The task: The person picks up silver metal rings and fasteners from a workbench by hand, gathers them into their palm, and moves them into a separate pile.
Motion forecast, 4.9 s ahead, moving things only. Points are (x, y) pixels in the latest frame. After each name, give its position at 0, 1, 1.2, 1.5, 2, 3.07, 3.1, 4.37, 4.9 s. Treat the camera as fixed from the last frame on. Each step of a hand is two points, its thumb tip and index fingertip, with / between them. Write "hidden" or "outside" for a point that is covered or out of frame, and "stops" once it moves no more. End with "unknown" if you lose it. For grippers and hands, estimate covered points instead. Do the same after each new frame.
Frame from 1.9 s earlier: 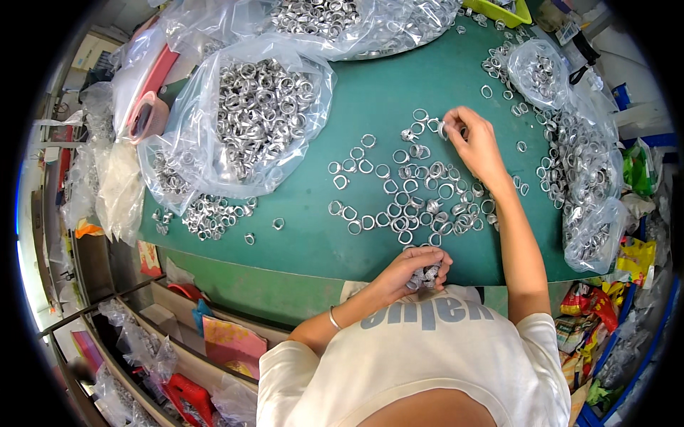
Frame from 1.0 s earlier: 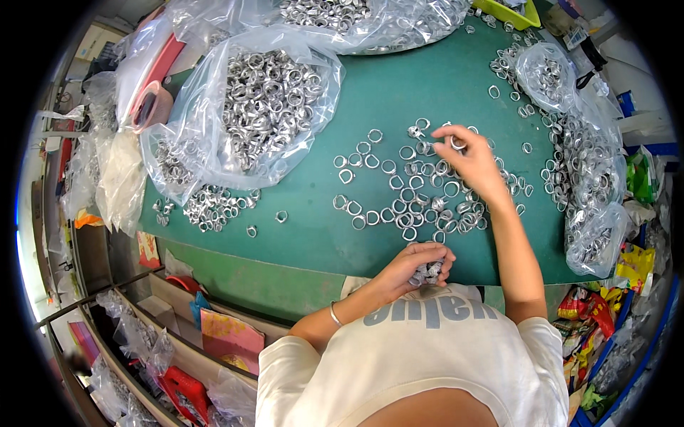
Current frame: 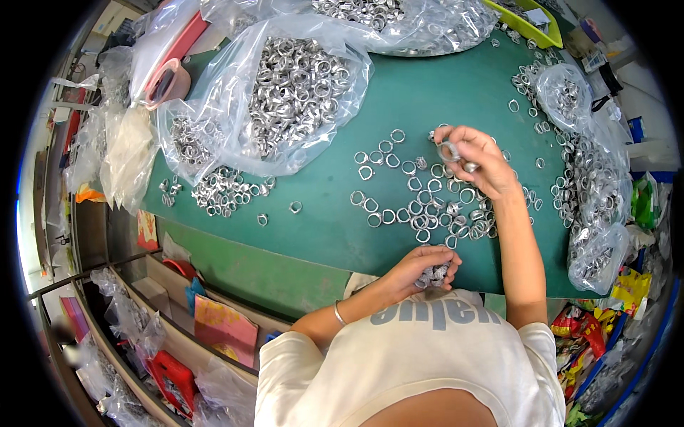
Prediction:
bunch of silver rings: (432, 276) (431, 276) (431, 276) (431, 275) hidden (430, 276) (430, 276) (395, 256) (408, 265)
handful of silver rings: (455, 156) (406, 157) (397, 158) (403, 151) (396, 151) (394, 212) (391, 217) (346, 159) (515, 201)
right hand: (454, 143)/(445, 147) (379, 165)/(379, 153) (382, 157)/(386, 152) (398, 131)/(385, 123) (382, 154)/(377, 149) (378, 217)/(380, 202) (380, 219)/(381, 205) (344, 161)/(345, 149) (528, 197)/(519, 160)

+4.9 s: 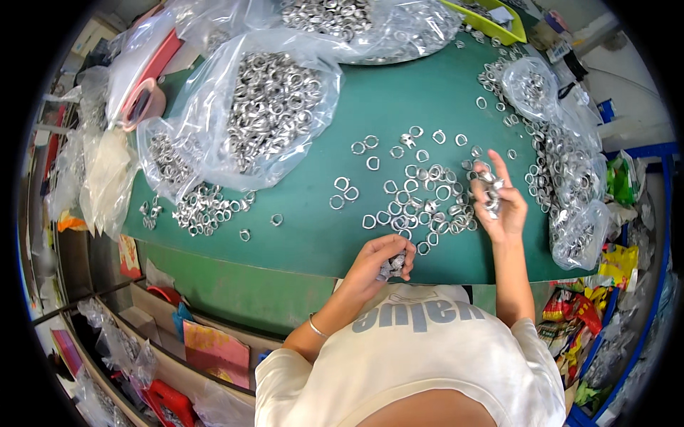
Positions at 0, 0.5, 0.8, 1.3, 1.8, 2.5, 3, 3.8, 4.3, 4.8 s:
bunch of silver rings: (392, 266) (420, 275) (418, 277) (415, 276) (415, 276) (406, 276) (404, 274) (405, 272) (405, 269) (412, 268)
handful of silver rings: (491, 192) (490, 206) (496, 199) (487, 199) (456, 191) (447, 187) (546, 213) (594, 224) (550, 120) (432, 170)
left hand: (403, 241)/(411, 251) (433, 250)/(440, 261) (431, 252)/(437, 263) (426, 252)/(434, 263) (428, 252)/(434, 263) (418, 252)/(424, 261) (415, 250)/(421, 260) (414, 248)/(421, 257) (415, 244)/(423, 253) (423, 245)/(430, 253)
right hand: (502, 186)/(490, 154) (478, 203)/(480, 191) (487, 198)/(491, 191) (474, 200)/(476, 200) (453, 195)/(459, 184) (450, 193)/(455, 190) (560, 197)/(550, 189) (604, 214)/(604, 202) (560, 116)/(551, 107) (437, 137)/(417, 144)

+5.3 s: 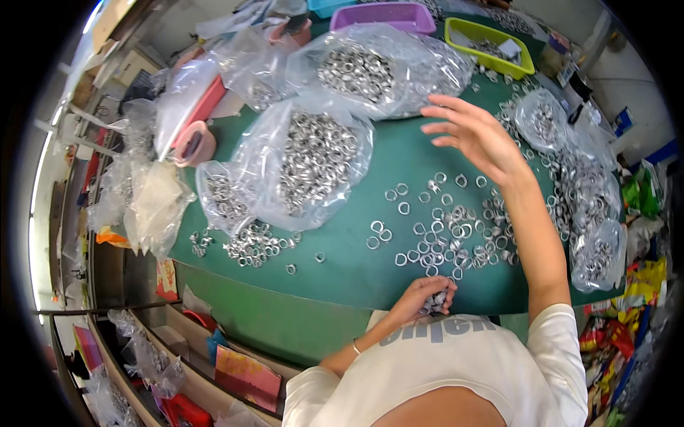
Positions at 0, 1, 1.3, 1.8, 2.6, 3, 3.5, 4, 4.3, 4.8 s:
bunch of silver rings: (434, 303) (439, 306) (442, 310) (443, 308) (443, 307) (441, 307) (433, 294) (433, 292) (424, 284) (429, 289)
small stack of silver rings: hidden hidden (491, 210) (506, 208) (482, 207) (432, 201) (405, 192) (394, 192) (434, 255) (459, 253)
left hand: (444, 282)/(453, 289) (451, 282)/(460, 294) (457, 287)/(463, 301) (455, 286)/(464, 299) (454, 283)/(464, 297) (452, 283)/(461, 295) (433, 268)/(450, 274) (431, 268)/(448, 272) (412, 254)/(437, 248) (428, 265)/(445, 263)
right hand: (448, 113)/(433, 108) (487, 216)/(485, 209) (493, 208)/(487, 199) (510, 202)/(502, 195) (491, 187)/(474, 188) (428, 206)/(430, 195) (408, 197)/(410, 191) (397, 202)/(400, 195) (429, 266)/(431, 258) (452, 268)/(455, 260)

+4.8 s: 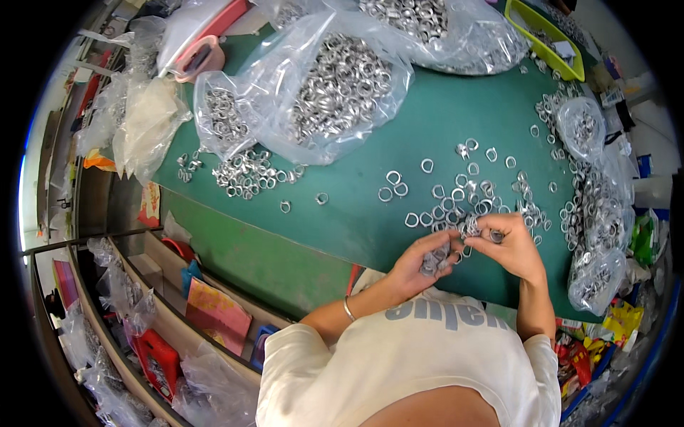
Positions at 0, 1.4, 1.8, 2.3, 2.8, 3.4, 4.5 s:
bunch of silver rings: (435, 259) (401, 204) (364, 212) (373, 208) (425, 225) (443, 231) (439, 215)
small stack of silver rings: (478, 230) (474, 201) (476, 209) (482, 209) (461, 217) (475, 232) (502, 227)
left hand: (440, 233)/(457, 235) (391, 174)/(407, 169) (383, 203)/(383, 200) (392, 197)/(394, 195) (443, 225)/(443, 222) (459, 239)/(460, 221) (432, 186)/(455, 179)
right hand: (467, 243)/(472, 236) (464, 207)/(464, 206) (463, 213)/(469, 215) (471, 213)/(474, 215) (453, 221)/(449, 220) (464, 244)/(461, 236) (500, 232)/(499, 235)

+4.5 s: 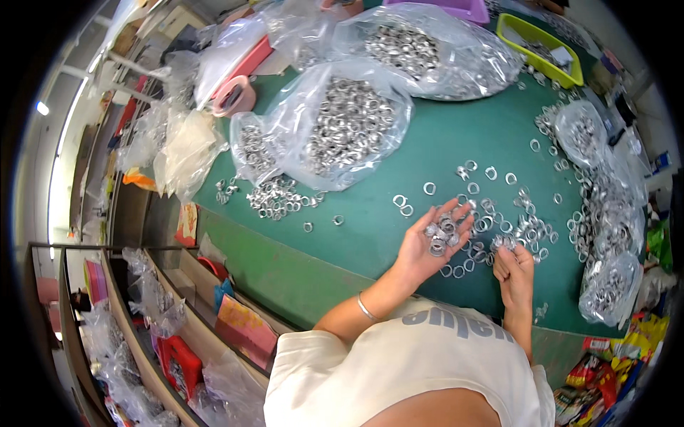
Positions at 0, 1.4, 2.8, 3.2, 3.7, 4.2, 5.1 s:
bunch of silver rings: (441, 234) (626, 239) hidden hidden hidden hidden hidden
small stack of silver rings: (503, 243) (515, 259) (492, 288) (489, 289) (484, 298) (483, 302) (453, 286)
left hand: (434, 207)/(456, 200) (624, 244)/(634, 242) (510, 269)/(515, 271) (499, 275)/(505, 285) (498, 284)/(505, 292) (498, 293)/(507, 296) (470, 276)/(482, 279)
right hand: (502, 248)/(501, 251) (508, 256)/(510, 268) (488, 290)/(496, 289) (502, 298)/(499, 292) (534, 224)/(539, 222) (532, 225)/(536, 226) (533, 227)/(537, 228)

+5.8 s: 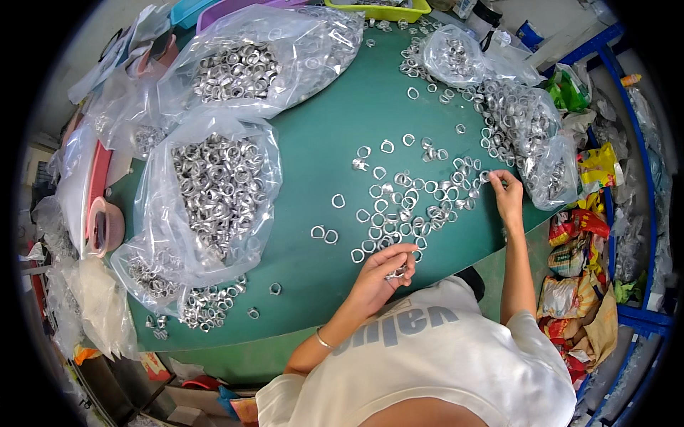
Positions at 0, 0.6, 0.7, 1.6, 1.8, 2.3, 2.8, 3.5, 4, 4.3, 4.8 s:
small stack of silver rings: (397, 273) (415, 269) (417, 269) (408, 260) (413, 259) (416, 256) (414, 250) (260, 314) (265, 313) (371, 265) hidden
silver ring: (486, 176) (375, 197) (265, 157) hidden hidden hidden hidden hidden hidden hidden hidden
silver ring: hidden hidden hidden (432, 156) (444, 158) (452, 166) (432, 202) hidden hidden hidden hidden
left hand: (404, 256)/(416, 248) (420, 253)/(430, 242) (424, 253)/(433, 242) (409, 237)/(423, 241) (415, 234)/(428, 238) (421, 234)/(432, 233) (412, 226)/(426, 223) (262, 300)/(252, 300) (266, 295)/(254, 288) (384, 250)/(382, 238) (354, 249)/(356, 242)
right hand: (490, 174)/(491, 175) (388, 193)/(388, 189) (292, 168)/(288, 163) (437, 162)/(439, 149) (450, 163)/(451, 156) (459, 171)/(446, 154) (438, 212)/(428, 196) (430, 200)/(421, 189) (464, 160)/(458, 152) (434, 162)/(435, 152) (430, 172)/(425, 162)

